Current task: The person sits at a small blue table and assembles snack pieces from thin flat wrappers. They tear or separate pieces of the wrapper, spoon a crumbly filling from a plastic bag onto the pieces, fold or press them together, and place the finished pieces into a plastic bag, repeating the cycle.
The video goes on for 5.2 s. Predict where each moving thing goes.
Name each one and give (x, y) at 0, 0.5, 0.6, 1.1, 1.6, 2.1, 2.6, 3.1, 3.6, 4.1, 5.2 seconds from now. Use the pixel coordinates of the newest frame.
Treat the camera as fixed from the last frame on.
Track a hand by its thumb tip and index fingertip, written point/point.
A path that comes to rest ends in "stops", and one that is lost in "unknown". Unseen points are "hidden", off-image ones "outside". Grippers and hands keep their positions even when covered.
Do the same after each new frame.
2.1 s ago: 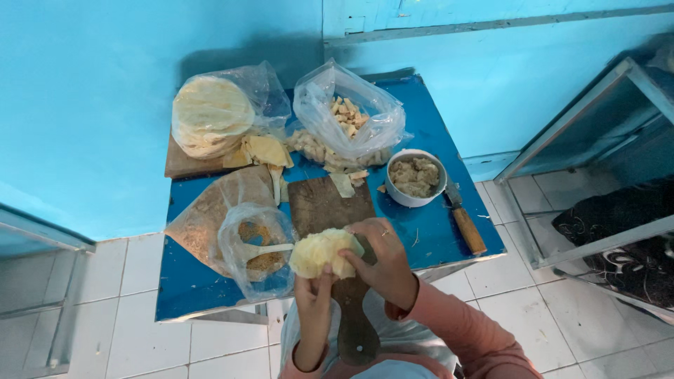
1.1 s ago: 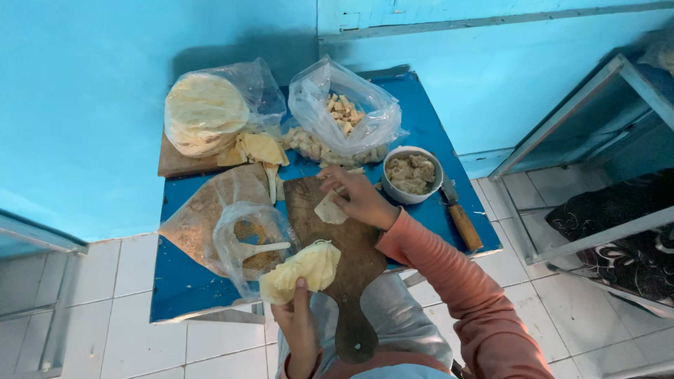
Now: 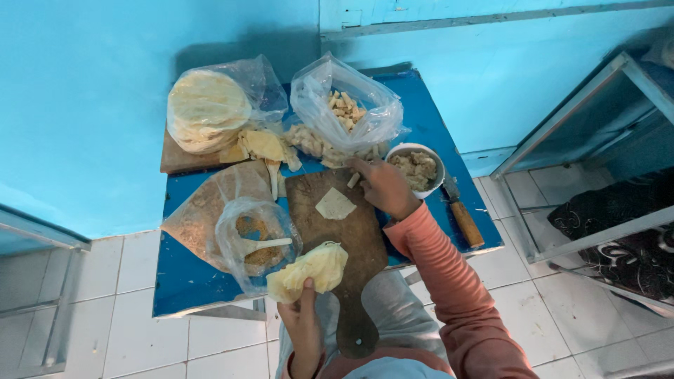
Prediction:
stack of pale yellow wrapper pieces: (307, 272) (309, 272) (310, 271) (315, 266) (311, 269) (311, 271) (312, 272) (310, 273) (309, 272) (307, 270) (287, 274)
thin wedge-shaped wrapper piece: hidden hidden hidden hidden hidden (350, 220) (329, 218) (323, 224) (327, 212) (330, 248) (330, 248)
thin wedge-shaped wrapper piece: hidden hidden hidden hidden hidden hidden hidden hidden hidden (355, 192) (334, 204)
small rolled snack: (354, 180) (346, 158) (362, 125) hidden hidden hidden hidden hidden hidden hidden hidden
left hand: (307, 282)/(298, 267) (308, 281)/(303, 267) (309, 281)/(304, 268) (312, 277)/(316, 262) (320, 280)/(318, 265) (308, 280)/(302, 265) (308, 281)/(302, 266) (307, 281)/(302, 266) (305, 281)/(300, 266) (304, 279)/(299, 264) (283, 284)/(277, 270)
right hand: (368, 184)/(350, 162) (353, 167)/(346, 150) (357, 139)/(358, 124) (332, 286)/(326, 250) (332, 273)/(321, 255) (352, 213)/(342, 179) (351, 223)/(346, 197) (335, 231)/(318, 211) (341, 212)/(337, 182) (364, 189)/(370, 165) (356, 213)/(349, 193)

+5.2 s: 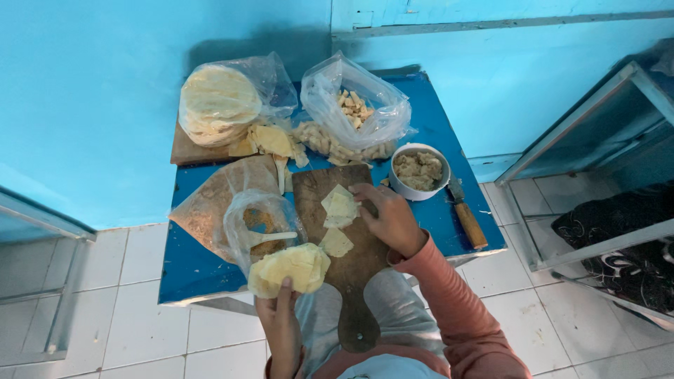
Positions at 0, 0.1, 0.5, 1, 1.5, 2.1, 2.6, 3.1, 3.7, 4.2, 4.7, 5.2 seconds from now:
stack of pale yellow wrapper pieces: (290, 270) (290, 270) (291, 270) (290, 271) (289, 271) (290, 270) (289, 272) (283, 274) (276, 276) (278, 276) (297, 273) (308, 277)
thin wedge-shaped wrapper piece: (336, 243) (336, 243) (336, 243) (336, 243) (336, 243) (336, 243) (336, 243) (334, 245) (334, 217) (346, 216) (343, 205) (343, 205)
thin wedge-shaped wrapper piece: (339, 201) (339, 201) (341, 204) (335, 204) (333, 206) (337, 194) (334, 193) (340, 186) stops
left hand: (285, 280)/(280, 265) (286, 280)/(281, 265) (285, 279)/(281, 265) (286, 281)/(282, 266) (285, 279)/(279, 262) (285, 279)/(280, 264) (285, 281)/(279, 265) (278, 286)/(270, 269) (272, 287)/(258, 270) (273, 287)/(261, 270) (292, 284)/(287, 268) (309, 286)/(306, 270)
right hand: (360, 212)/(354, 192) (360, 210)/(353, 190) (359, 211)/(352, 191) (343, 187)/(326, 172) (338, 196)/(321, 169) (342, 175)/(328, 147) (341, 184)/(325, 167) (334, 231)/(316, 214) (344, 204)/(323, 180) (349, 199)/(326, 175) (329, 216)/(319, 195) (327, 266)/(317, 255)

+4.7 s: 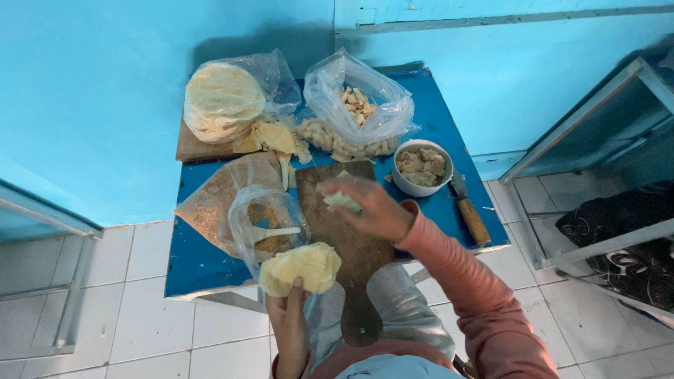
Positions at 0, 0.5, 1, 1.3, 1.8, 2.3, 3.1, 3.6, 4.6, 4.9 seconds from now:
stack of pale yellow wrapper pieces: (300, 270) (311, 273) (313, 269) (316, 269) (294, 270) (296, 270) (317, 264) (294, 270) (291, 271) (296, 269)
thin wedge-shaped wrapper piece: hidden hidden hidden (338, 258) (364, 247) (360, 244) (376, 246) (370, 261) (347, 217) (345, 218)
left hand: (295, 280)/(290, 264) (312, 282)/(309, 266) (291, 281)/(306, 263) (306, 278)/(308, 265) (292, 279)/(276, 262) (292, 278)/(281, 264) (310, 272)/(314, 258) (293, 278)/(282, 262) (289, 277)/(279, 262) (295, 276)/(286, 262)
right hand: (332, 212)/(323, 191) (330, 262)/(320, 251) (338, 274)/(323, 269) (348, 255)/(341, 230) (379, 255)/(381, 232) (363, 258)/(358, 236) (331, 268)/(330, 261) (373, 259)/(356, 238) (351, 202)/(345, 174) (350, 200)/(347, 175)

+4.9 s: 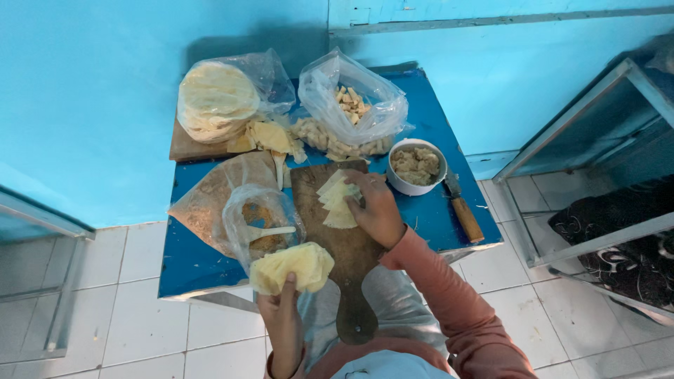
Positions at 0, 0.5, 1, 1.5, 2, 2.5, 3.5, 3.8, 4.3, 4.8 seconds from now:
stack of pale yellow wrapper pieces: (292, 268) (302, 272) (300, 268) (298, 269) (304, 268) (308, 271) (302, 272) (301, 273) (299, 274) (306, 273)
thin wedge-shaped wrapper piece: hidden hidden (351, 251) (347, 239) (344, 227) stops
left hand: (291, 276)/(282, 262) (305, 282)/(299, 263) (287, 275)/(288, 259) (284, 276)/(285, 260) (286, 278)/(289, 259) (294, 278)/(302, 264) (300, 277)/(296, 266) (299, 279)/(293, 267) (295, 278)/(291, 265) (291, 279)/(295, 265)
right hand: (345, 199)/(342, 174) (317, 272)/(303, 254) (356, 252)/(344, 215) (347, 224)/(338, 199) (331, 240)/(327, 216) (321, 270)/(308, 257) (358, 236)/(359, 216) (359, 236)/(360, 212) (346, 259)/(342, 231) (338, 254)/(337, 235)

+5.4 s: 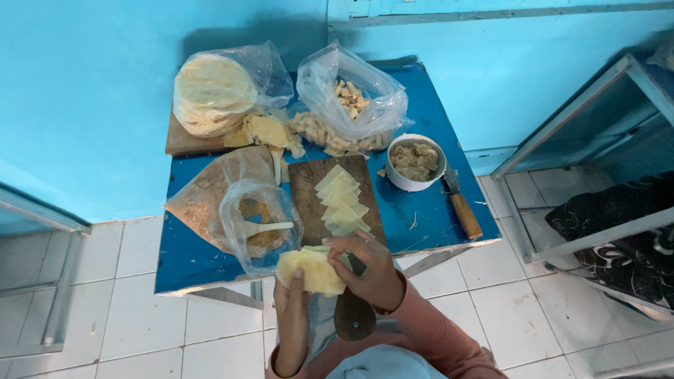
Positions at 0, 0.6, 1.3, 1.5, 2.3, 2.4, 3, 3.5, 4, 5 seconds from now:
stack of pale yellow wrapper pieces: (312, 271) (312, 267) (323, 269) (324, 275) (297, 271) (297, 272) (295, 271) (293, 271) (291, 270) (323, 231)
thin wedge-shaped wrapper piece: hidden hidden (329, 252) (335, 241) (356, 240) (355, 239) (350, 229) (351, 244) (341, 246) (351, 249)
left hand: (298, 272)/(301, 262) (317, 280)/(303, 258) (336, 293)/(319, 259) (336, 297)/(319, 261) (308, 289)/(288, 258) (309, 290)/(288, 258) (308, 290)/(286, 259) (305, 289)/(282, 259) (304, 289)/(280, 258) (328, 255)/(303, 220)
right hand: (333, 263)/(327, 243) (333, 268)/(324, 245) (341, 243)/(331, 219) (350, 230)/(344, 206) (366, 231)/(366, 203) (367, 225)/(364, 201) (364, 231)/(357, 204) (370, 243)/(365, 217) (356, 254)/(345, 234) (334, 235)/(326, 196)

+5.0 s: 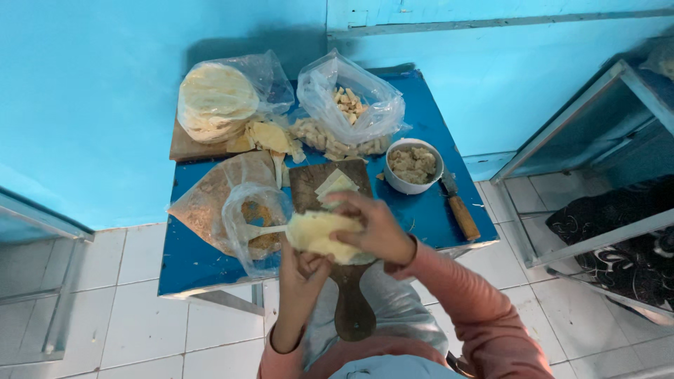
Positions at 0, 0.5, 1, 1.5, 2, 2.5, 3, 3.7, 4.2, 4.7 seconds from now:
stack of pale yellow wrapper pieces: (323, 235) (294, 171) stops
left hand: (329, 258)/(304, 224) (331, 267)/(311, 236) (358, 278)/(344, 246) (360, 281)/(341, 240) (354, 276)/(337, 243) (345, 273)/(341, 252) (350, 272)/(343, 246) (349, 272)/(344, 248) (350, 271)/(344, 250) (341, 253)/(334, 226)
right hand: (334, 239)/(326, 200) (302, 164)/(283, 132) (409, 210)/(398, 178) (406, 202)/(395, 190) (392, 209)/(394, 185) (361, 256)/(348, 234) (362, 242)/(357, 223) (359, 251)/(349, 228) (355, 245)/(358, 227) (349, 243)/(345, 213)

